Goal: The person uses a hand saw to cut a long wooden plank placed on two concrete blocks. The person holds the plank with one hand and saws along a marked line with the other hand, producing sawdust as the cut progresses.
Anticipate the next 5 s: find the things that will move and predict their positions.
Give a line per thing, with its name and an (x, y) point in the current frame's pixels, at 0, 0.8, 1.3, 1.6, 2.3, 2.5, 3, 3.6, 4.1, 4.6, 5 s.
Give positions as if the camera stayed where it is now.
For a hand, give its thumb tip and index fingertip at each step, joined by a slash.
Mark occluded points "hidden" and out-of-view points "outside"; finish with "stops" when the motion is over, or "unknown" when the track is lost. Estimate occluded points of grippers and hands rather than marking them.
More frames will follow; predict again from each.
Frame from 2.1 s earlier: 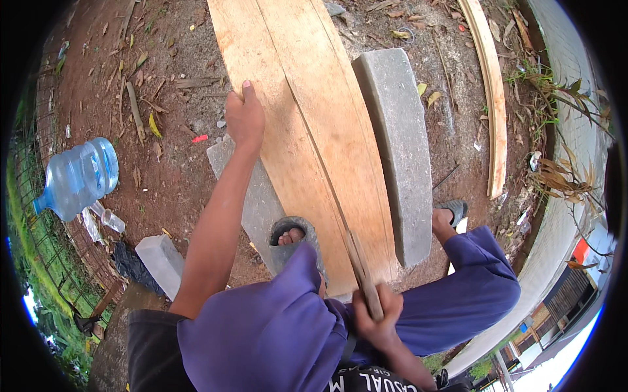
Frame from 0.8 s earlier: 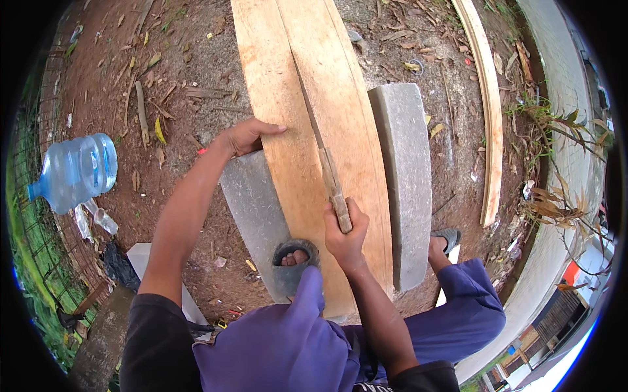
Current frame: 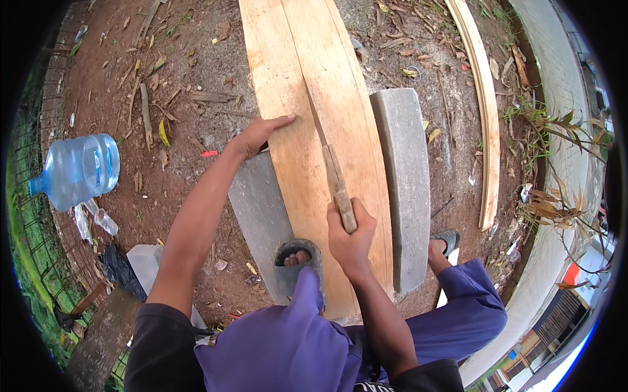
hand saw with wooden handle: (325, 146) (331, 176) (327, 155) (345, 210) (327, 144) (349, 255) (349, 249) (327, 156) (330, 154) (328, 155) (354, 264)
left hand: (294, 115)/(294, 118) (289, 126)/(282, 123) (289, 125)/(287, 125) (286, 126)/(283, 125) (291, 123)/(287, 122) (288, 124)/(285, 124) (289, 125)/(285, 124) (274, 98)/(291, 105) (270, 87)/(293, 97) (286, 108)/(286, 109) (298, 138)/(278, 114)
right hand: (331, 208)/(339, 221) (335, 236)/(341, 245) (329, 213)/(336, 218) (350, 278)/(355, 282) (329, 200)/(335, 207) (358, 315)/(363, 317) (355, 309)/(361, 311) (331, 200)/(339, 214) (337, 194)/(346, 213) (334, 199)/(341, 216) (365, 334)/(371, 338)

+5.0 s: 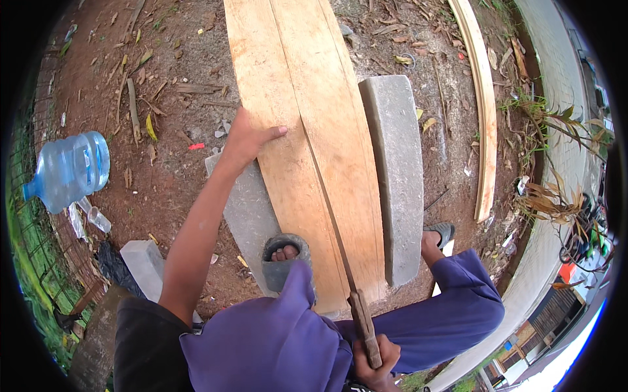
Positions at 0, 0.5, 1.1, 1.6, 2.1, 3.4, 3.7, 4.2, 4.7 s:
hand saw with wooden handle: (344, 261) (349, 255) (383, 203) (388, 217) (391, 217) (395, 225) (384, 124) (389, 156) (390, 184)
left hand: (288, 129)/(268, 104) (287, 126)/(268, 103) (272, 111)/(260, 103) (276, 111)/(261, 102) (275, 112)/(262, 101) (272, 111)/(261, 105) (258, 104)/(255, 112) (257, 107)/(255, 120) (251, 111)/(248, 125)
right hand: (355, 333)/(361, 337) (357, 328)/(364, 324) (383, 292)/(393, 302) (391, 304)/(400, 308) (398, 299)/(406, 309) (404, 308)/(414, 319) (390, 188)/(397, 202) (391, 221)/(399, 233) (394, 248)/(401, 254)

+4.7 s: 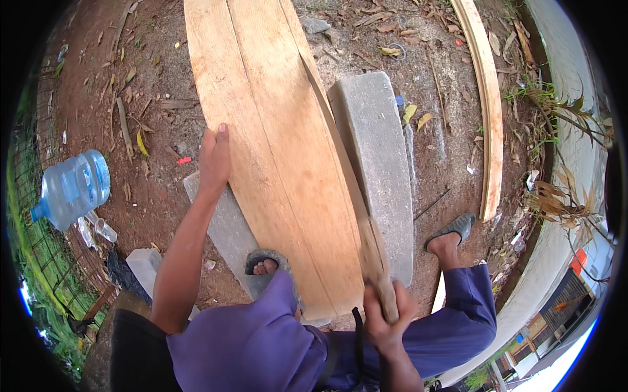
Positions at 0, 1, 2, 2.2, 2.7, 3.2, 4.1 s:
hand saw with wooden handle: (360, 204) (362, 208) (349, 169) (360, 185) (360, 212) (360, 218) (338, 133)
right hand: (363, 274)/(369, 281) (370, 281)/(376, 288) (355, 240)/(364, 250) (366, 255)/(371, 260) (361, 280)/(367, 284) (365, 288)/(373, 293) (343, 190)/(355, 205)

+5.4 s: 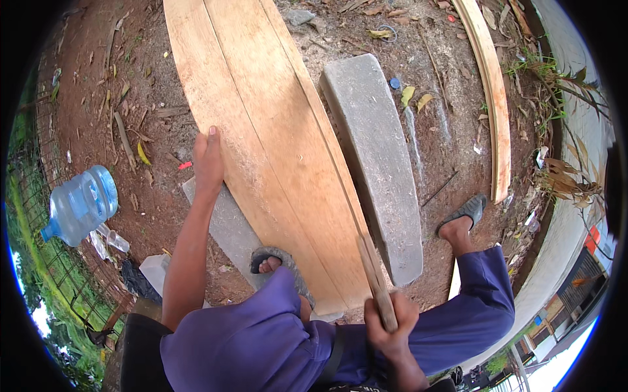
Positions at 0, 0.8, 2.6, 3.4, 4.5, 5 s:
hand saw with wooden handle: (357, 218) (327, 129) (342, 199) (355, 205) (345, 179) (352, 199)
right hand: (364, 291)/(371, 289) (338, 199)/(349, 206) (350, 256)/(360, 262) (360, 269)/(368, 276) (355, 235)/(365, 243) (359, 253)/(366, 254)

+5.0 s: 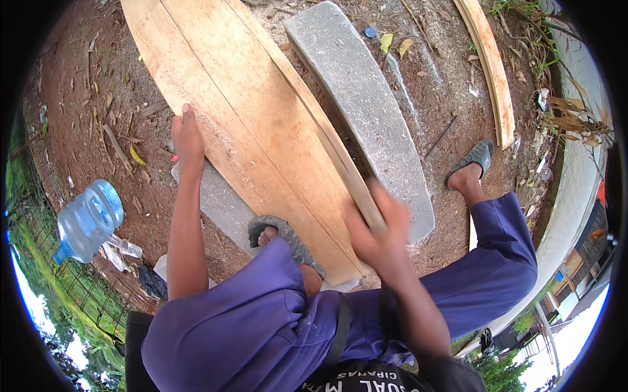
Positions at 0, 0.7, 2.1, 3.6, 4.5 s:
hand saw with wooden handle: (332, 145) (330, 140) (338, 161) (357, 201) (375, 241)
right hand: (350, 204)/(359, 205) (353, 208)/(367, 219) (353, 215)/(363, 219) (372, 260)/(378, 249) (396, 323)/(404, 314)

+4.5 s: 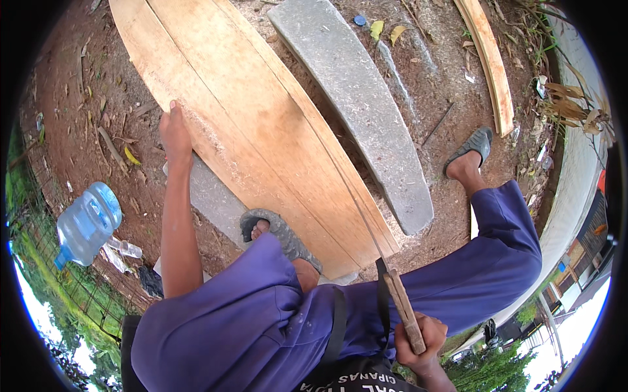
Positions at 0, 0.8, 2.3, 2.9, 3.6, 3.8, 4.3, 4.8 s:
hand saw with wooden handle: (371, 233) (334, 143) (334, 154) (316, 123) (320, 209) (322, 217) (300, 199) (289, 192)
left hand: (174, 102)/(184, 117) (179, 96)/(191, 107) (179, 96)/(189, 99) (183, 96)/(192, 101) (189, 94)/(196, 113) stops
right hand: (392, 318)/(401, 310) (353, 209)/(369, 220) (354, 214)/(367, 221) (335, 178)/(350, 191) (352, 305)/(366, 313) (354, 311)/(364, 317) (328, 281)/(340, 288) (314, 264)/(323, 274)

